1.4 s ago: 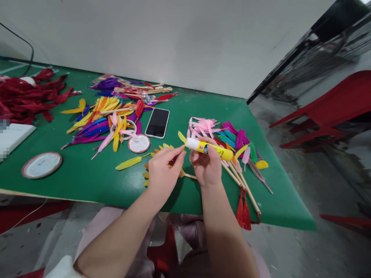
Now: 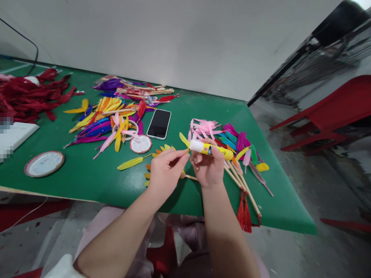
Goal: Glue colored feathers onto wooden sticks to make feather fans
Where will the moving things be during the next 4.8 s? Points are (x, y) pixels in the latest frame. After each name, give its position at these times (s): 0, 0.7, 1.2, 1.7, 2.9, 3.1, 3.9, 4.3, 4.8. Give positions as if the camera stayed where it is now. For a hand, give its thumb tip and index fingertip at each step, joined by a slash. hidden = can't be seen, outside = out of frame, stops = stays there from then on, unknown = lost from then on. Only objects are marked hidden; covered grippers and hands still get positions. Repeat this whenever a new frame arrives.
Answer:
slender yellow feather: (187, 152) (187, 153) (186, 152) (186, 151) (182, 147) (184, 148) (187, 151) stops
left hand: (188, 156)/(190, 155) (188, 156)/(190, 156) (188, 156)/(189, 156) (188, 156)/(189, 154) (183, 151)/(184, 148) (185, 152)/(186, 149) (188, 154)/(189, 152) stops

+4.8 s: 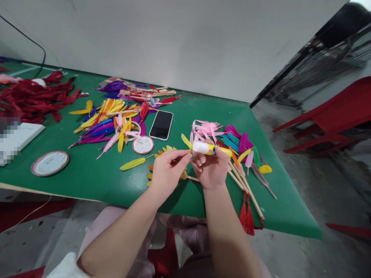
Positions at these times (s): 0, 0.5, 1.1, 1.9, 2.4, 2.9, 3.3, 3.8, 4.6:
slender yellow feather: (190, 153) (190, 153) (189, 151) (191, 154) (191, 154) (191, 155) (191, 155) (195, 155) (178, 153)
left hand: (191, 156)/(192, 154) (190, 157)/(192, 154) (190, 155)/(191, 153) (191, 157)/(193, 155) (191, 158)/(193, 157) (190, 158)/(192, 158) (191, 158)/(192, 159) (194, 160)/(198, 161) (180, 152)/(184, 153)
right hand: (217, 146)/(207, 145) (217, 146)/(208, 146) (217, 147)/(209, 146) (217, 146)/(209, 145) (215, 147)/(208, 145) (213, 147)/(207, 144) (212, 147)/(207, 143) (211, 146)/(207, 144) (221, 140)/(209, 138)

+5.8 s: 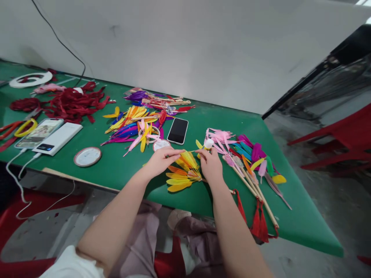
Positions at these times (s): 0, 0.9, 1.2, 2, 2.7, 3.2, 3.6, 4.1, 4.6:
slender yellow feather: (176, 153) (169, 147) (167, 145) (181, 163) (182, 164) stops
left hand: (180, 156)/(185, 151) (175, 148)/(171, 145) (171, 142)/(174, 143) (180, 158)/(182, 158) (179, 160)/(180, 154) (179, 161)/(181, 154) (179, 161)/(181, 154) (178, 162)/(180, 152) (172, 152)/(171, 146)
right hand: (202, 155)/(196, 152) (207, 159)/(200, 153) (207, 160)/(201, 152) (211, 174)/(204, 171) (211, 175)/(203, 173) (210, 175)/(202, 173) (204, 177)/(195, 175) (201, 178)/(192, 175) (201, 178)/(192, 175)

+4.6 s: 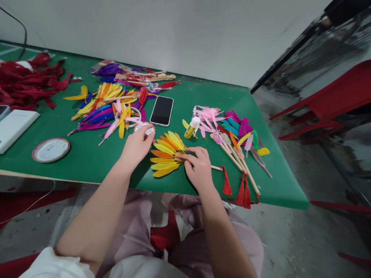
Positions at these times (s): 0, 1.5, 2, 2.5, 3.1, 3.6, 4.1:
left hand: (155, 134)/(155, 127) (160, 144)/(160, 131) (160, 144)/(160, 132) (160, 144)/(160, 132) (161, 147)/(162, 132) (162, 147)/(163, 132) (157, 142)/(155, 130)
right hand: (188, 158)/(179, 157) (177, 166)/(179, 154) stops

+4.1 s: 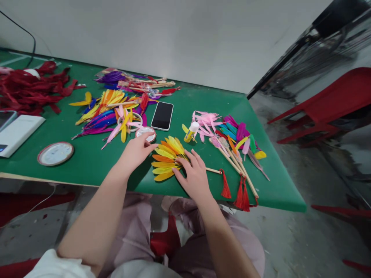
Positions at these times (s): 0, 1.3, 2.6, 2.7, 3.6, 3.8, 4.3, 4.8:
yellow and orange feather fan: (173, 159) (173, 159) (173, 159) (173, 159) (177, 131) (172, 131) (181, 137) (180, 140)
golden yellow feather: hidden hidden hidden hidden (200, 123) (196, 126) (210, 140) (208, 142)
left hand: (158, 146)/(156, 135) (160, 156)/(161, 139) (161, 156)/(162, 139) (161, 154)/(161, 138) (168, 144)/(166, 136) (175, 143)/(177, 141) (185, 151)/(185, 148) (185, 149)/(188, 151)
right hand: (175, 168)/(177, 160) (180, 167)/(179, 162) (181, 167)/(182, 160) (188, 166)/(189, 159) (178, 157)/(179, 151) (171, 158)/(174, 152) (190, 144)/(191, 141) (184, 144)/(187, 143)

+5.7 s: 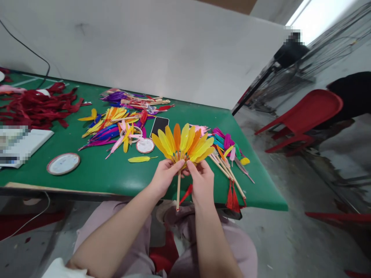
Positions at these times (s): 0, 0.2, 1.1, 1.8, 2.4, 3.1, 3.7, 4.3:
yellow and orange feather fan: (181, 152) (180, 152) (196, 176) (188, 177) (187, 176) (188, 175) (202, 169) (199, 169)
golden yellow feather: (205, 154) (205, 160) (208, 214) (198, 210) (197, 211) (201, 214) (209, 216) (207, 214)
left hand: (185, 160)/(188, 162) (184, 159)/(186, 159) (167, 152)/(166, 147) (172, 128)/(162, 117) (165, 147)/(160, 134) (160, 143)/(158, 131) (165, 145)/(164, 133) (165, 144)/(166, 133)
right hand: (188, 161)/(189, 160) (191, 161)/(191, 161) (194, 217)/(191, 219) (189, 214)/(185, 218) (188, 216)/(185, 220) (193, 218)/(187, 220) (196, 214)/(189, 214) (194, 212)/(188, 214)

